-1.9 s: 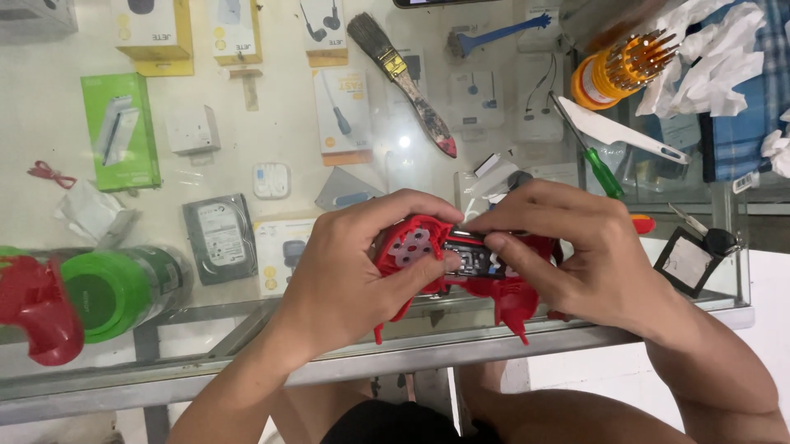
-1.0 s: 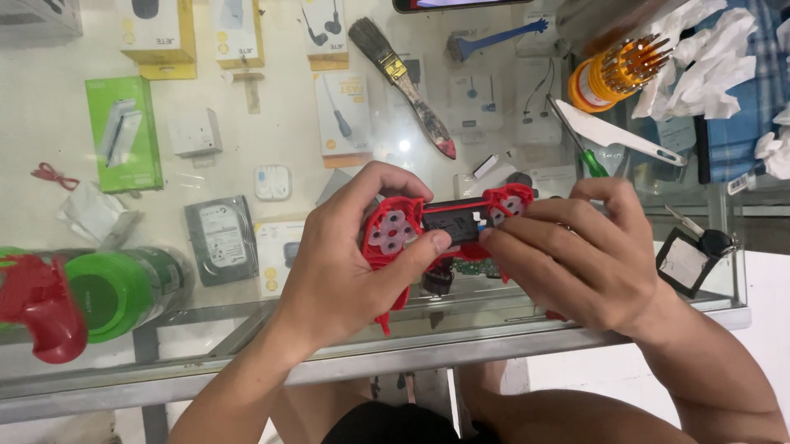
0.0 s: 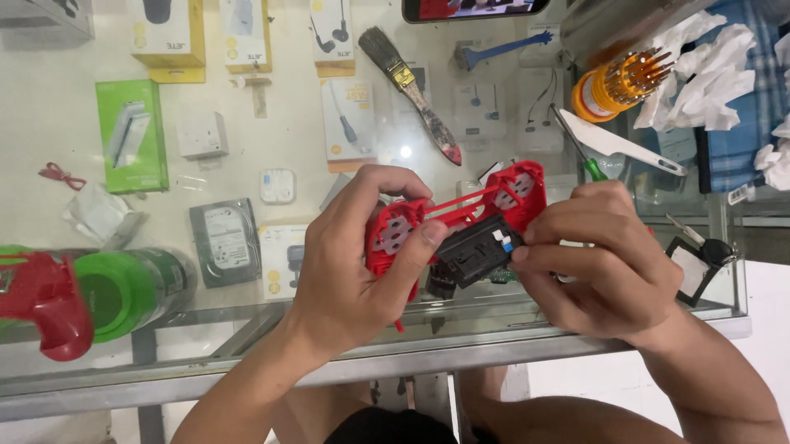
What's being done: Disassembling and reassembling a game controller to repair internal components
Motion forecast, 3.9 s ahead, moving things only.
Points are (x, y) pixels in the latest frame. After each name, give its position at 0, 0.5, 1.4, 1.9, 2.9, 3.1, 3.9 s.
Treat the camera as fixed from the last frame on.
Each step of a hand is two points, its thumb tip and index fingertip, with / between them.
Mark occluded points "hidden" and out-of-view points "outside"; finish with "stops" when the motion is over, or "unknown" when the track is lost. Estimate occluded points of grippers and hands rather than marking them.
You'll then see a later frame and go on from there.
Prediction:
red controller front shell: (452, 220) (453, 224) (440, 257) (439, 250) (481, 280) stops
black controller touchpad: (476, 252) (485, 257) (496, 243) (485, 251) (506, 210) (495, 226) (491, 234)
left hand: (431, 220)/(421, 205) (448, 238)/(422, 204) (481, 307)/(444, 229) (461, 268)/(446, 234) (463, 273)/(460, 241) (453, 262)/(453, 233) (460, 267)/(457, 216)
right hand: (519, 248)/(527, 257) (525, 259)/(537, 267) (525, 272)/(535, 268) (495, 282)/(526, 261) (535, 219)/(552, 218) (521, 236)/(532, 232) (515, 247)/(526, 233)

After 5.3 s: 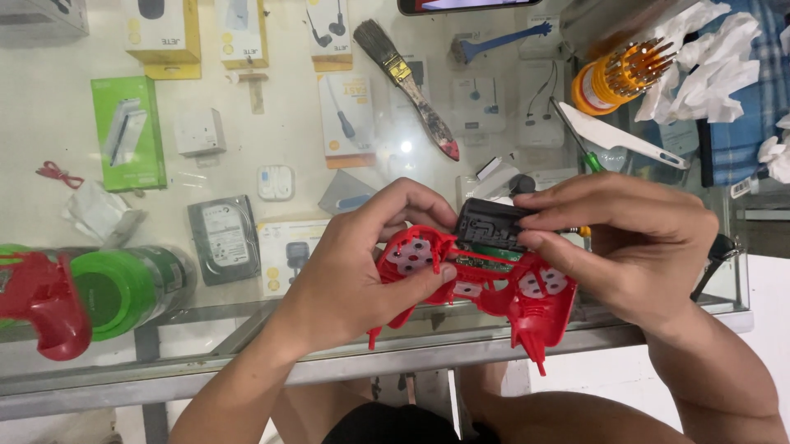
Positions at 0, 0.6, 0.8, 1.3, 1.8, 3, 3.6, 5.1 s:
red controller front shell: (474, 282) (474, 280) (473, 281) (471, 279) (471, 277) (460, 259) (437, 250) (431, 242)
black controller touchpad: (492, 226) (490, 232) (488, 234) (496, 220) (492, 228) (510, 247) (477, 259) (472, 245)
left hand: (453, 268)/(450, 227) (451, 266)/(448, 226) (452, 267)/(450, 228) (452, 268)/(451, 231) (451, 262)/(449, 222) (441, 247)/(445, 216) (450, 291)/(456, 214) (465, 271)/(457, 223)
right hand: (517, 237)/(533, 221) (521, 239)/(533, 226) (519, 244)/(529, 230) (523, 232)/(539, 223) (525, 248)/(534, 240) (541, 244)/(555, 236) (505, 246)/(506, 240) (517, 238)/(497, 236)

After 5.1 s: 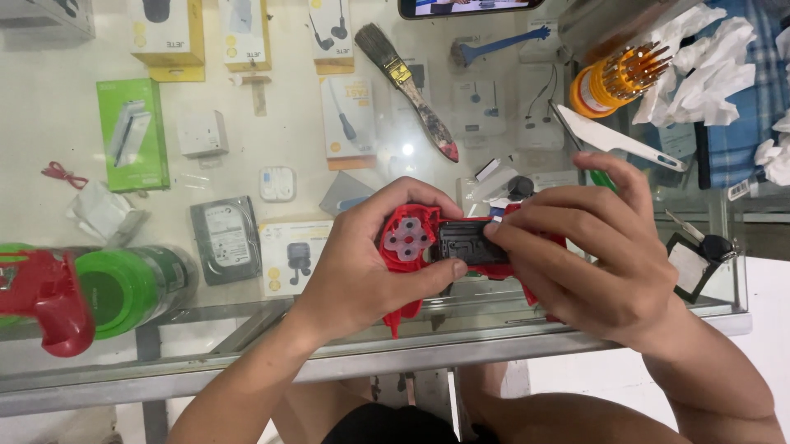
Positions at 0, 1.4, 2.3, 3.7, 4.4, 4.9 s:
red controller front shell: (430, 241) (446, 228) (440, 245) (447, 255) (479, 281) (485, 286)
black controller touchpad: (470, 243) (477, 249) (481, 250) (488, 249) (501, 290) (501, 293)
left hand: (463, 268)/(455, 222) (445, 274)/(448, 213) (483, 304)/(459, 235) (474, 275)/(460, 231) (479, 296)/(486, 272) (472, 297)/(488, 277)
right hand: (514, 237)/(495, 235) (515, 238)/(497, 225) (518, 251)/(508, 240) (531, 254)/(528, 212) (526, 274)/(525, 269) (524, 262)/(519, 272)

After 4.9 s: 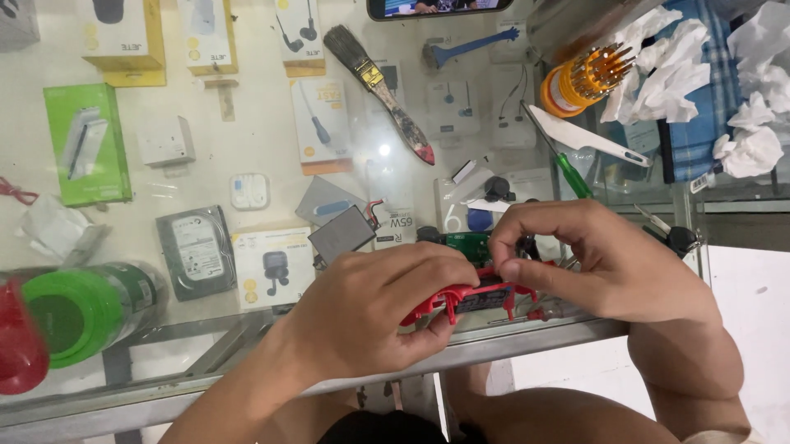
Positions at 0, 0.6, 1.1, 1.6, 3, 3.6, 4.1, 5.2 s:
red controller front shell: (467, 291) (463, 285) (455, 289) (481, 343) (486, 345) (483, 348) stops
black controller touchpad: (483, 297) (477, 293) (476, 300) (477, 362) (480, 363) (480, 366) (470, 366) (469, 361)
left hand: (453, 303)/(469, 283) (448, 295)/(465, 274) (445, 307)/(467, 282) (448, 371)/(469, 316) (445, 373)/(458, 310) (453, 380)/(471, 324) (443, 375)/(465, 328) (441, 370)/(458, 322)
right hand: (504, 265)/(499, 275) (502, 265)/(500, 274) (503, 274)/(493, 280) (523, 353)/(503, 337) (522, 341)/(516, 345) (511, 351)/(517, 352) (507, 339)/(508, 348) (514, 351)/(504, 342)

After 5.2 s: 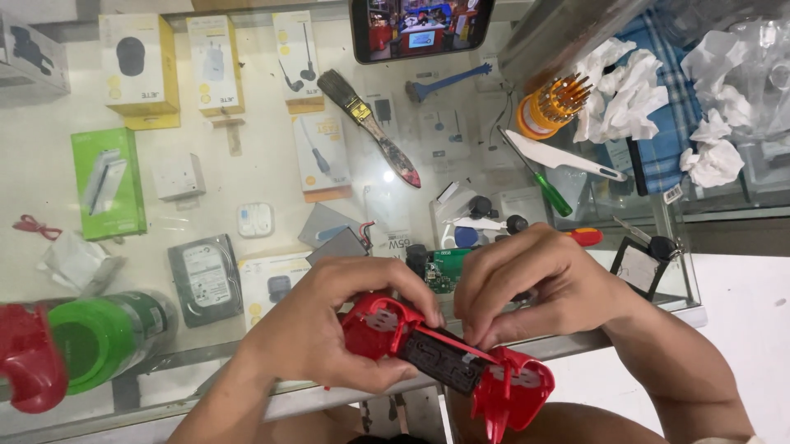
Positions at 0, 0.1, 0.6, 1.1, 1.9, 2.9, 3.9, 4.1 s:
red controller front shell: (449, 345) (451, 345) (453, 353) (451, 342) (430, 264) (432, 255) stops
black controller touchpad: (442, 359) (444, 360) (447, 368) (449, 357) (432, 280) (435, 269) stops
left hand: (417, 369)/(432, 325) (418, 368)/(432, 323) (423, 375)/(436, 328) (423, 365)/(439, 319) (410, 304)/(407, 258) (419, 289)/(411, 248) stops
right hand: (481, 348)/(473, 341) (482, 348)/(476, 343) (490, 351)/(491, 357) (479, 342)/(487, 342) (483, 306)/(456, 250) (472, 244)/(463, 239) (471, 248)/(459, 239) (469, 251)/(461, 242)

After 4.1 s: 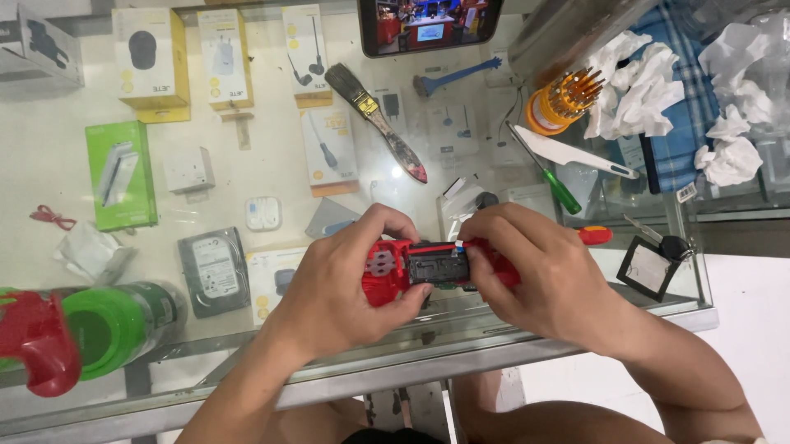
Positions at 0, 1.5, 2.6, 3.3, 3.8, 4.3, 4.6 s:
red controller front shell: (437, 250) (440, 257) (454, 296) (458, 317) (452, 315) (448, 309) (449, 299)
black controller touchpad: (437, 264) (435, 268) (448, 302) (447, 301) (442, 287) (440, 280) (438, 268)
left hand: (421, 288)/(414, 240) (430, 271)/(432, 246) (449, 327)/(431, 276) (438, 321)/(431, 278) (430, 300)/(425, 274) (428, 291)/(423, 269) (424, 280)/(418, 258)
right hand: (475, 246)/(467, 238) (476, 251)/(464, 230) (470, 287)/(451, 292) (465, 280)/(451, 295) (464, 273)/(447, 277) (464, 271)/(444, 267) (456, 285)/(438, 260)

